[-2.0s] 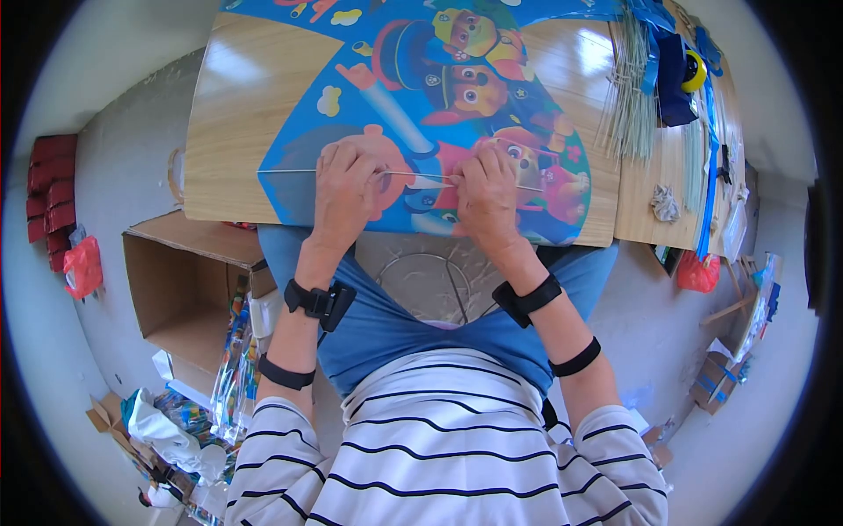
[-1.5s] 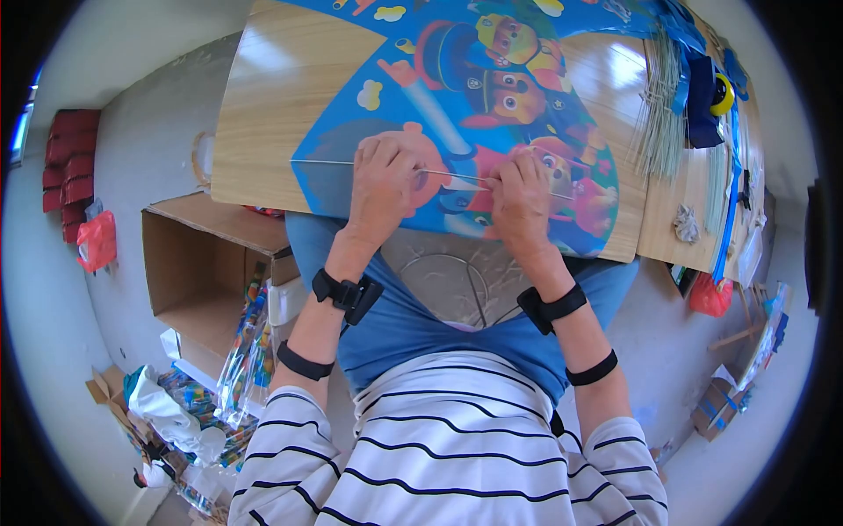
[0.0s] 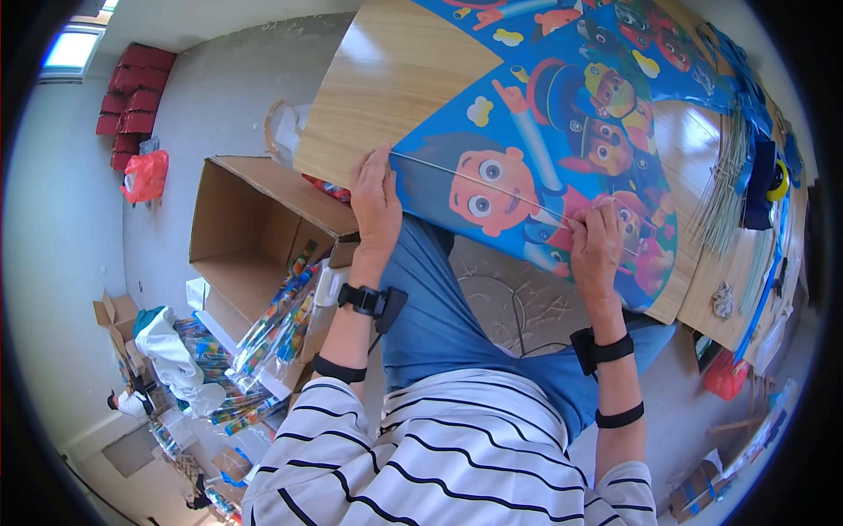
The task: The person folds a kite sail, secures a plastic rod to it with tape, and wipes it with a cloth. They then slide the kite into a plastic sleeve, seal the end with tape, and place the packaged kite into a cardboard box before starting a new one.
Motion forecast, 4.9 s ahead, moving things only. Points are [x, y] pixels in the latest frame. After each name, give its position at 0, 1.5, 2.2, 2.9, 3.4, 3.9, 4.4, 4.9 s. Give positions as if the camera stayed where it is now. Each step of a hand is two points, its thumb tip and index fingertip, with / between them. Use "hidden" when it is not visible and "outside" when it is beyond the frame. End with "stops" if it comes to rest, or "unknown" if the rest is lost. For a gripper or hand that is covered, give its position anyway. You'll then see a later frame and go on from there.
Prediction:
right hand: [576, 225]/[580, 219] [567, 221]/[571, 215] [574, 222]/[576, 217] [626, 294]/[648, 271] [619, 281]/[643, 257] [620, 280]/[644, 256] [621, 278]/[644, 254] [652, 286]/[671, 269]

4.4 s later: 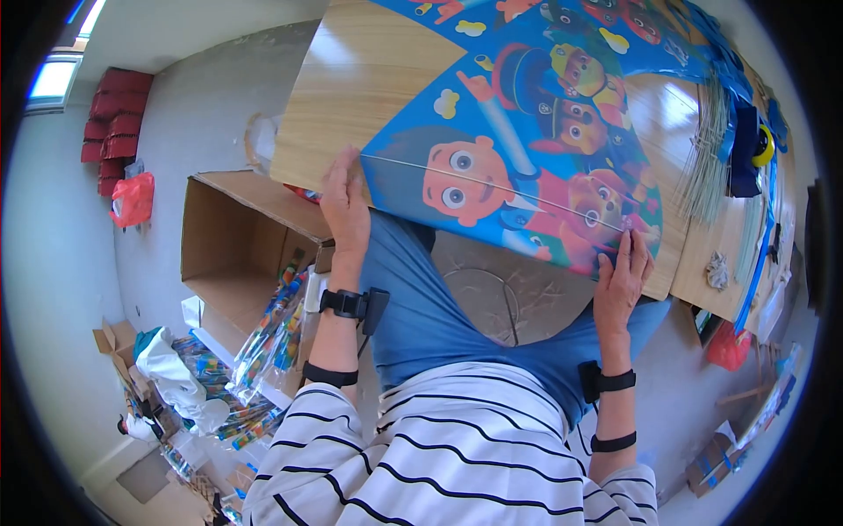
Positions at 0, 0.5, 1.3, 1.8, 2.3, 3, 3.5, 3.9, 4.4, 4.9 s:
long thin white plastic rod: hidden hidden hidden hidden hidden hidden [771, 233] [763, 228] [761, 214] [752, 223]
left hand: [352, 178]/[350, 149] [353, 176]/[342, 149] [693, 262]/[707, 241] [732, 283]/[731, 271] [713, 285]/[714, 273] [711, 278]/[713, 272] [722, 266]/[721, 262] [744, 202]/[746, 203] [736, 196]/[737, 200] [717, 193]/[715, 198]
right hand: [607, 257]/[627, 231] [639, 263]/[657, 244] [728, 272]/[727, 271] [746, 261]/[745, 265] [749, 261]/[746, 260] [745, 271]/[743, 265] [748, 273]/[746, 273] [715, 330]/[716, 331] [714, 326]/[713, 324] [740, 170]/[756, 187]

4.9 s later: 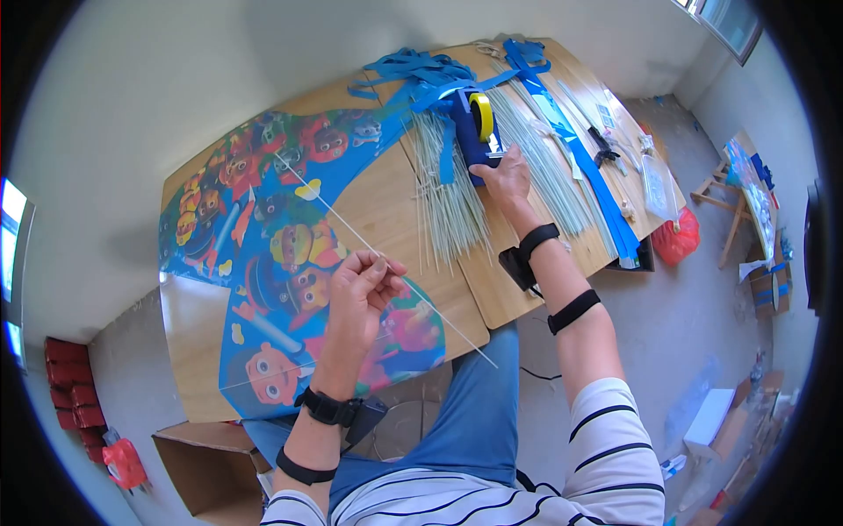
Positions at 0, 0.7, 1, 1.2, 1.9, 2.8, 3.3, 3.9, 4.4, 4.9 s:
long thin white plastic rod: [387, 263] [401, 262] [405, 261] [409, 260] [545, 282] [526, 275] [404, 225] [404, 205] stops
long strip of clear tape: hidden [513, 141] [511, 147] [511, 152] [607, 300] [579, 308] [559, 294] [567, 285] [578, 292] [573, 297]
left hand: [380, 259]/[382, 264] [398, 262]/[399, 265] [401, 263]/[402, 266] [405, 263]/[406, 265] [527, 250]/[529, 253] [504, 245]/[507, 247] [395, 208]/[396, 211] [500, 159]/[499, 165] [505, 157]/[505, 160] [520, 167]/[513, 164]
right hand: [471, 165]/[505, 153] [511, 143]/[521, 138] [509, 141]/[515, 144] [508, 139]/[515, 143] [656, 434]/[652, 431] [620, 436]/[619, 436] [612, 429]/[611, 428] [611, 428]/[611, 427] [630, 420]/[629, 422] [608, 423]/[609, 422]

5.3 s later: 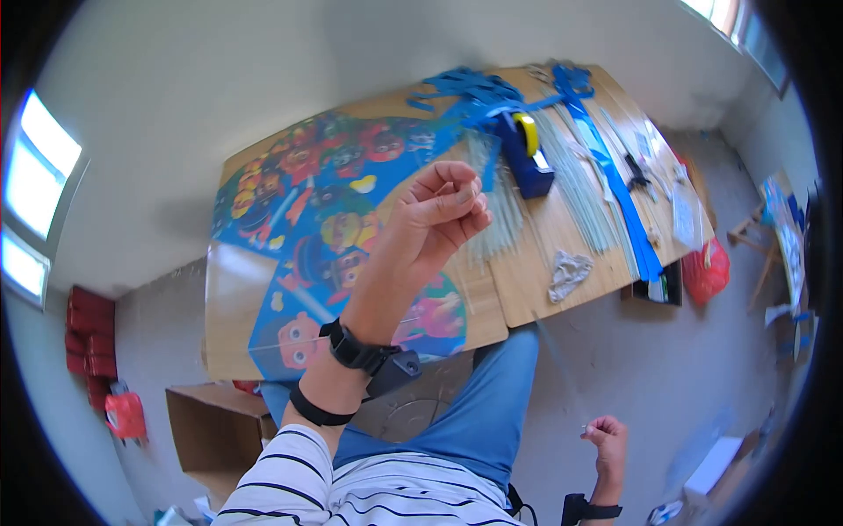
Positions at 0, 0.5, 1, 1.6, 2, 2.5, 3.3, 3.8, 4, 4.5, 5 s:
long strip of clear tape: [537, 322] [321, 374] [253, 393] [284, 366] [287, 357] [285, 351] [284, 343] [279, 345] [275, 346] [251, 355] [194, 352]
left hand: [467, 190]/[469, 170] [147, 341]/[143, 336] [146, 392]/[144, 392] [206, 359]/[201, 350] [219, 351]/[216, 344] [239, 348]/[231, 344] [246, 349]/[236, 344] [241, 349]/[234, 345] [239, 350]/[233, 347] [274, 374]/[266, 365] [337, 380]/[311, 352]
right hand: [589, 429]/[590, 429] [530, 394]/[533, 394] [472, 359]/[468, 351] [451, 341]/[455, 330] [439, 335]/[443, 327] [398, 328]/[404, 322] [378, 292]/[390, 288] [358, 291]/[371, 287] [352, 293]/[366, 286] [247, 308]/[263, 302] [168, 312]/[182, 303]

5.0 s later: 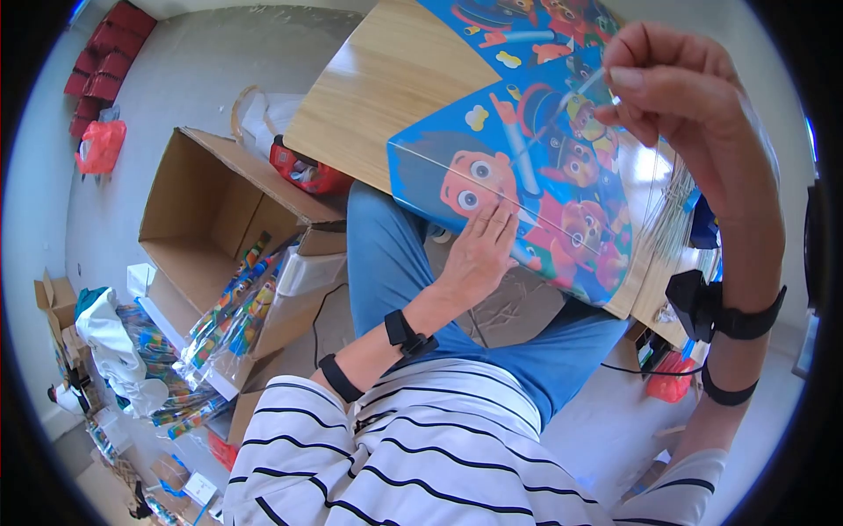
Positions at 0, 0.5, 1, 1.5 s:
long strip of clear tape: [520, 151] [464, 112] [458, 97] [428, 85]
left hand: [508, 263]/[514, 217] [509, 255]/[508, 203] [503, 251]/[503, 201] [508, 248]/[502, 200]
right hand: [620, 76]/[608, 79] outside outside outside

